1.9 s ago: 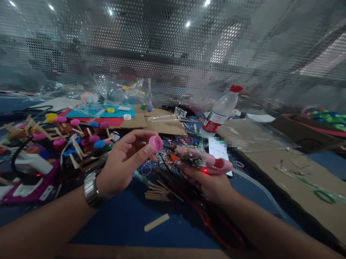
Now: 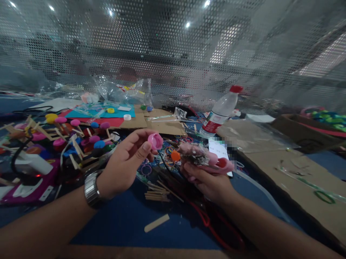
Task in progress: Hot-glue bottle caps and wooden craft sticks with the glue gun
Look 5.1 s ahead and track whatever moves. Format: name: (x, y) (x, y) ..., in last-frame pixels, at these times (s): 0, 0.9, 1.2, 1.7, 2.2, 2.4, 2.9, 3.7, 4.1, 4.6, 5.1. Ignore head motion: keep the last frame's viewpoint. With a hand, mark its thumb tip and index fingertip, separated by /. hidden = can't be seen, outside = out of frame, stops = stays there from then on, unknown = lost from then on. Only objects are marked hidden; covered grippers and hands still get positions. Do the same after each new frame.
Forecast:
pink bottle cap: (156, 142) (157, 142) (157, 143) (158, 144) (159, 144) (159, 145) (159, 146) (160, 147) (161, 148) (162, 149) (163, 150)
left hand: (154, 142)/(157, 136) (156, 144)/(157, 134) (157, 144)/(158, 136) (158, 146)/(160, 137) (158, 146)/(160, 138) (158, 146)/(160, 138) (158, 146)/(161, 138) (161, 148)/(163, 140) (161, 149)/(163, 140) (164, 150)/(164, 142) (165, 152)/(165, 142)
right hand: (181, 163)/(178, 159) (180, 164)/(185, 171) (179, 163)/(183, 168) (180, 164)/(185, 175) (179, 164)/(181, 167) (180, 164)/(182, 169) (180, 163)/(182, 168) (181, 164)/(183, 167) (182, 164)/(182, 166) (181, 165)/(181, 164) (181, 164)/(174, 157)

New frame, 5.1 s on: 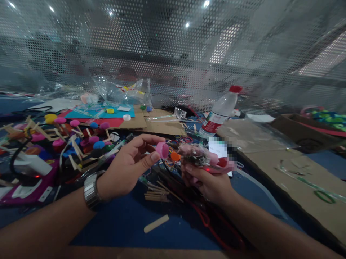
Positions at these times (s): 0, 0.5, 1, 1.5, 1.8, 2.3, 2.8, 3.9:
pink bottle cap: (162, 150) (163, 151) (162, 151) (162, 150) (162, 150) (161, 149) (160, 147) (157, 144)
left hand: (165, 152)/(165, 142) (165, 152)/(164, 143) (165, 153)/(164, 142) (165, 154)/(163, 144) (164, 153)/(162, 143) (163, 153)/(161, 142) (165, 153)/(160, 141) (161, 149)/(156, 137)
right hand: (181, 164)/(174, 158) (182, 166)/(174, 156) (183, 167)/(181, 167) (183, 169)/(178, 166) (183, 171)/(176, 161) (182, 171)/(176, 160) (182, 172)/(176, 162) (182, 169)/(179, 168)

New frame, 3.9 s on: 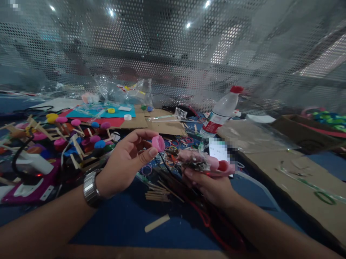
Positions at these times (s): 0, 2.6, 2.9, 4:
pink hot glue gun: (204, 163) (205, 151) (205, 152) (205, 155)
pink bottle cap: (158, 144) (144, 159) (146, 159) (170, 156)
pink bottle cap: hidden (144, 164) (145, 164) (173, 168)
left hand: (162, 149)/(158, 137) (147, 161)/(146, 159) (149, 162)/(148, 159) (175, 162)/(168, 151)
right hand: (183, 169)/(180, 168) (184, 153)/(180, 158) unknown

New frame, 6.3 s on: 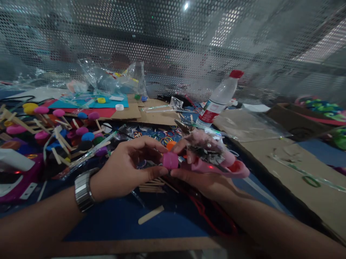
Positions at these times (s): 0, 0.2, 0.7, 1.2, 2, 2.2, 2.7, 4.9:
pink hot glue gun: (212, 156) (212, 156) (212, 156) (212, 155) (212, 154) (212, 154) (210, 153) (201, 151)
left hand: (169, 170)/(166, 153) (169, 171)/(166, 154) (168, 170)/(167, 155) (169, 170)/(169, 158) (167, 168)/(169, 156) (168, 169)/(169, 156) (168, 169)/(169, 155) (160, 166)/(169, 157)
right hand: (167, 166)/(183, 160) (166, 165)/(175, 158) (168, 168)/(183, 162) unknown

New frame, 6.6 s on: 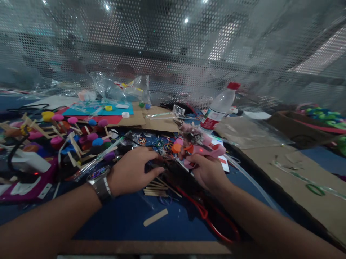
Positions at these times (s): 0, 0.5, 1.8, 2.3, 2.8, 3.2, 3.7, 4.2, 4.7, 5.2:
pink hot glue gun: (201, 142) (192, 141) (197, 138) stops
left hand: (162, 167)/(162, 163) (160, 163)/(157, 160) (149, 184)/(157, 183) (155, 180)/(160, 181) (155, 172)/(160, 174) (154, 162)/(153, 165) (153, 164)/(156, 163) (154, 188)/(155, 190) (150, 185)/(155, 186) (163, 192)/(167, 201)
right hand: (182, 153)/(184, 155) (177, 145)/(179, 161) (179, 151)/(179, 147) (177, 151)/(180, 145) (177, 150)/(181, 144) (177, 149)/(180, 144) (177, 149)/(180, 144) (178, 150)/(182, 149) stops

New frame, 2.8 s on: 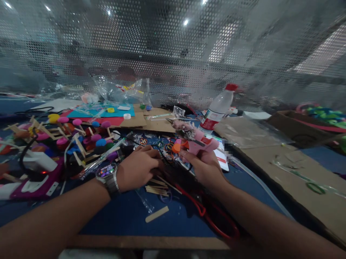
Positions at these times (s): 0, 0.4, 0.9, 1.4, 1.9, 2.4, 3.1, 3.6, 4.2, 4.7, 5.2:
short wooden craft stick: (156, 191) (156, 191) (156, 191) (156, 191) (156, 191) (156, 191) (156, 191) (156, 191) (158, 195) (161, 188) (164, 180)
left hand: (156, 171)/(161, 174) (155, 162)/(154, 164) (155, 164)/(157, 163) (156, 187)/(157, 188) (152, 183)/(156, 185) (164, 191)/(168, 199) (162, 164)/(165, 168) (162, 197)/(160, 190) (158, 197)/(164, 200) (159, 195)/(163, 202) (160, 195)/(163, 202)
right hand: (177, 150)/(181, 144) (177, 149)/(180, 144) (177, 149)/(180, 144) (178, 150)/(182, 148) (178, 150)/(181, 148) (178, 150)/(182, 147) (178, 149)/(180, 145) (178, 149)/(180, 145) (178, 150)/(181, 146) (177, 150)/(181, 147) (176, 151)/(178, 151)

